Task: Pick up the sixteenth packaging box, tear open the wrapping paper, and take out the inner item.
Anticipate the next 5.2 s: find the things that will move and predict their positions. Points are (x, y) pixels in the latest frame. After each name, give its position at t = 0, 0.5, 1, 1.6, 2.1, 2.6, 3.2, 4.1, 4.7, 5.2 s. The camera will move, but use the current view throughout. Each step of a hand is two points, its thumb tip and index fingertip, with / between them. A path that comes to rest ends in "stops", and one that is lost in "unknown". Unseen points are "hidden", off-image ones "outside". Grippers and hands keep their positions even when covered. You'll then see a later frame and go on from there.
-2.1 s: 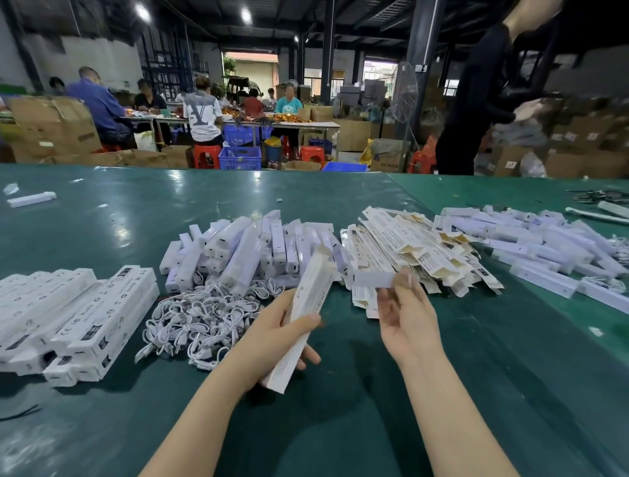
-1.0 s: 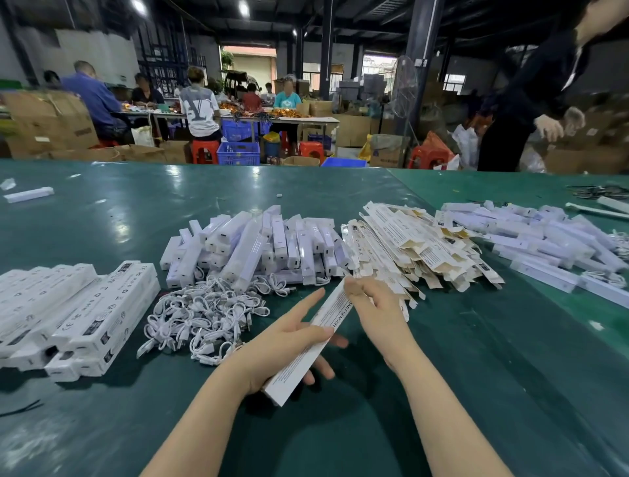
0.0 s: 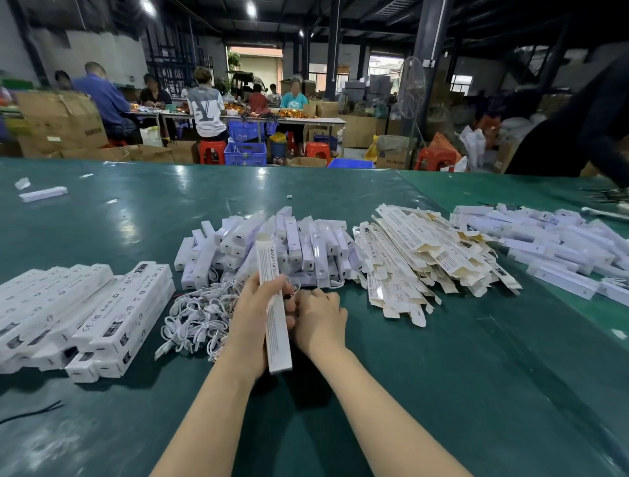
long white printed packaging box: (273, 307) (306, 319) (300, 315) (320, 345) (324, 353) (325, 357) (316, 362) (320, 371) (321, 375) (323, 381)
small coiled white cable: hidden (339, 313) (331, 305) (379, 278) (369, 287) hidden hidden hidden hidden hidden
left hand: (286, 277)/(285, 274) (338, 305)/(325, 290) (327, 298)/(318, 287) (346, 321)/(353, 313) (358, 334)/(363, 320) (361, 341)/(366, 319) (347, 315)/(346, 289) (358, 323)/(338, 287) (359, 328)/(345, 290) (368, 341)/(356, 301)
right hand: (296, 307)/(293, 300) (340, 301)/(338, 298) (334, 300)/(326, 284) (387, 270)/(390, 271) (371, 281)/(362, 293) (361, 291)/(365, 289) (342, 293)/(344, 289) (350, 300)/(343, 292) (347, 303)/(341, 306) (351, 306)/(346, 312)

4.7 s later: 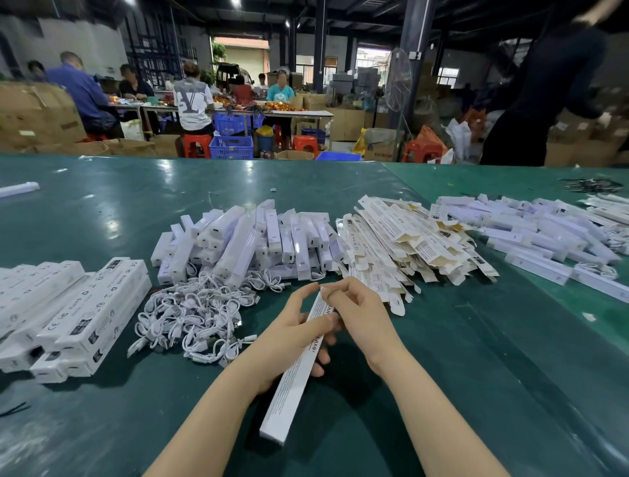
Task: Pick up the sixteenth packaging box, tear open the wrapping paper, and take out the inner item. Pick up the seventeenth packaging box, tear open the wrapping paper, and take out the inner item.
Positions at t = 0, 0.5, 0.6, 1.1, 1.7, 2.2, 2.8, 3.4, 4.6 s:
long white printed packaging box: (299, 367) (302, 372) (301, 374) (324, 328) (306, 301) (314, 329) (96, 255) (40, 308) (52, 305)
left hand: (337, 319)/(324, 282) (345, 331)/(335, 292) (345, 326)/(334, 292) (337, 327)/(325, 293) (250, 284)/(279, 290) (325, 306)/(330, 281) (127, 240)/(114, 238) (96, 263)/(95, 254) (297, 303)/(308, 289)
right hand: (325, 294)/(319, 297) (330, 297)/(325, 303) (330, 297)/(323, 305) (361, 283)/(354, 277) (362, 280)/(351, 284) (353, 277)/(342, 272) (276, 307)/(272, 297) (280, 306)/(270, 304) (374, 287)/(378, 270)

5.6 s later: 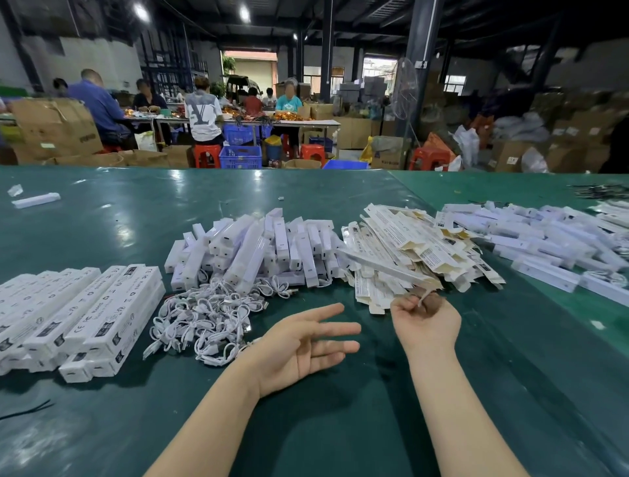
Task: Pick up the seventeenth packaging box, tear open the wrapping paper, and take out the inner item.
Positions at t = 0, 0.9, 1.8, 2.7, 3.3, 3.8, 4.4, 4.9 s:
long white printed packaging box: (387, 269) (300, 310) (318, 341) (313, 370) (300, 374) (292, 370) (298, 367) (297, 369)
right hand: (414, 299)/(426, 295) (363, 297)/(348, 287) (335, 287)/(328, 270) (324, 304)/(315, 304) (328, 292)/(324, 278) (315, 290)/(318, 279) (336, 291)/(321, 291) (335, 284)/(314, 300)

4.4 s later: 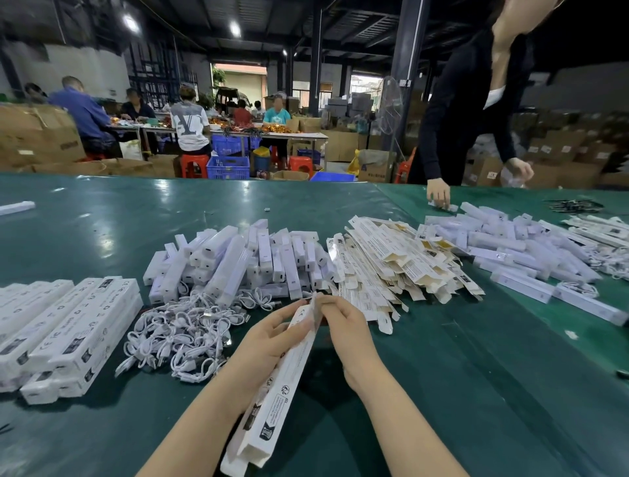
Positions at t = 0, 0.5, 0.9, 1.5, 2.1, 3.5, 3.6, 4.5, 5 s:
long white printed packaging box: (279, 382) (278, 384) (278, 388) (269, 391) (286, 283) (281, 341) (283, 346) (285, 355) (289, 370)
white LED light bar: (291, 269) (291, 269) (291, 269) (291, 269) hidden (360, 255) (359, 253) (361, 277) (363, 297)
left hand: (317, 317)/(315, 297) (314, 327)/(310, 292) (317, 330)/(316, 305) (307, 321)/(307, 295) (318, 324)/(301, 298) (302, 317)/(308, 314) (304, 326)/(310, 322) (310, 339)/(312, 333) (320, 357)/(322, 347)
right hand: (320, 303)/(304, 303) (318, 296)/(296, 313) (319, 298)/(299, 317) (298, 310)/(289, 310) (324, 300)/(321, 295) (395, 259)/(394, 261) (389, 259)/(387, 256) (398, 257)/(400, 254) (382, 274)/(377, 269)

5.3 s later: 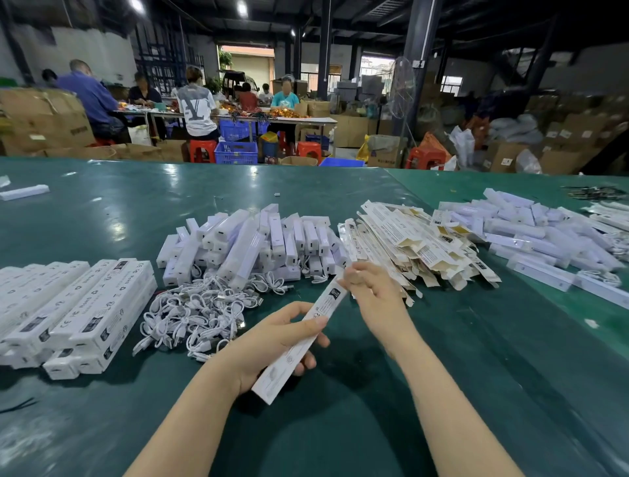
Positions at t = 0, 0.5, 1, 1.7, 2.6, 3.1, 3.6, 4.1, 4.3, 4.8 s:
long white printed packaging box: (301, 339) (265, 304) (258, 305) (273, 316) (295, 345) (294, 348) (297, 345) (296, 345) (292, 349) (311, 373)
small coiled white cable: hidden hidden (291, 291) (303, 312) (348, 280) hidden hidden hidden hidden hidden
left hand: (329, 319)/(329, 316) (277, 273)/(286, 279) (275, 279)/(273, 274) (298, 287)/(302, 293) (324, 319)/(328, 320) (326, 320)/(329, 320) (333, 319)/(326, 283) (330, 311)/(325, 273) (322, 312)/(316, 279) (341, 321)/(322, 297)
right hand: (345, 272)/(334, 283) (328, 279)/(321, 284) (294, 290)/(295, 288) (297, 309)/(292, 306) (343, 283)/(350, 280) (339, 284)/(339, 286) (341, 280)/(342, 277) (325, 281)/(330, 271) (320, 288)/(322, 283) (323, 291)/(320, 296)

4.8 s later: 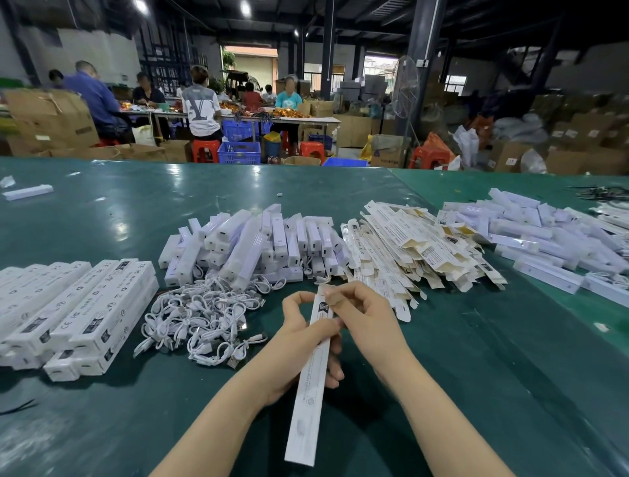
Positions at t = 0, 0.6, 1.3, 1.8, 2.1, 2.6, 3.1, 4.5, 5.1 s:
long white printed packaging box: (313, 377) (315, 379) (314, 382) (299, 373) (321, 327) (326, 327) (339, 322) (222, 231) (90, 284)
left hand: (344, 324)/(325, 299) (353, 331)/(332, 281) (352, 334)/(339, 290) (340, 314)/(320, 290) (332, 316)/(346, 302) (349, 334)/(339, 287) (341, 326)/(343, 300) (136, 242)/(207, 242) (115, 272)/(93, 271)
right hand: (326, 293)/(323, 297) (339, 297)/(323, 295) (342, 303)/(325, 306) (323, 302)/(319, 303) (360, 279)/(353, 273) (352, 278)/(353, 265) (360, 280)/(349, 265) (263, 239)/(276, 242) (266, 293)/(262, 286)

